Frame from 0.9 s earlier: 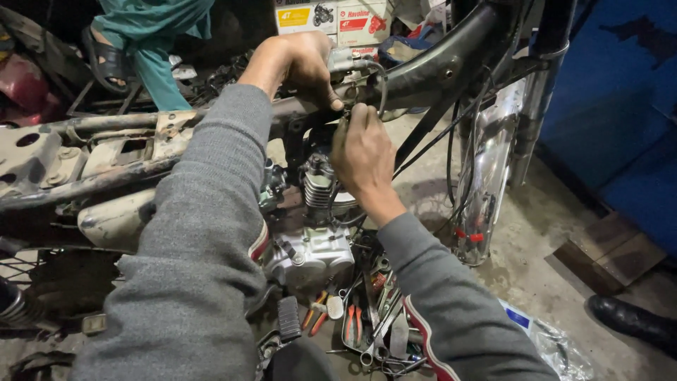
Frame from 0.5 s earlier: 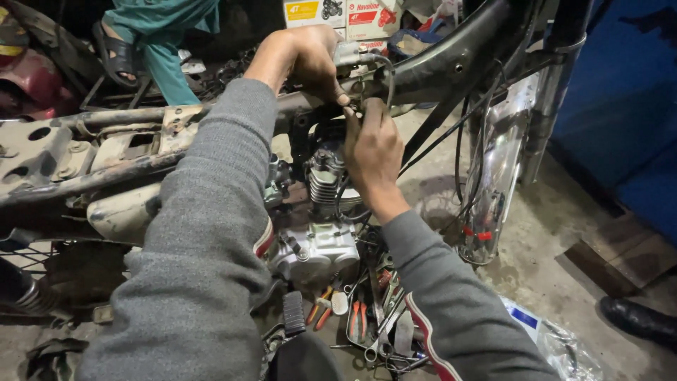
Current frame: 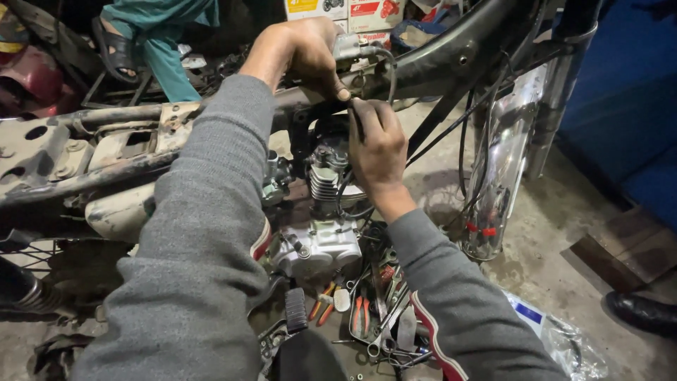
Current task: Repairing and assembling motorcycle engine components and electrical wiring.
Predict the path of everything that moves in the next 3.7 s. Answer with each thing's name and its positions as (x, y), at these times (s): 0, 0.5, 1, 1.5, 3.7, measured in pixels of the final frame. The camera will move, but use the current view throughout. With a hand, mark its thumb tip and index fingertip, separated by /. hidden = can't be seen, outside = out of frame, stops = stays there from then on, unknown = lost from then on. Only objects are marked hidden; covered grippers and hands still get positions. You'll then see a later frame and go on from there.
left hand: (343, 100)/(334, 72) (346, 97)/(338, 65) (344, 97)/(331, 74) (341, 97)/(334, 67) (395, 286)/(402, 278)
right hand: (351, 110)/(356, 102) (337, 111)/(358, 130) (335, 105)/(358, 110) (358, 103)/(365, 107) (346, 371)/(350, 368)

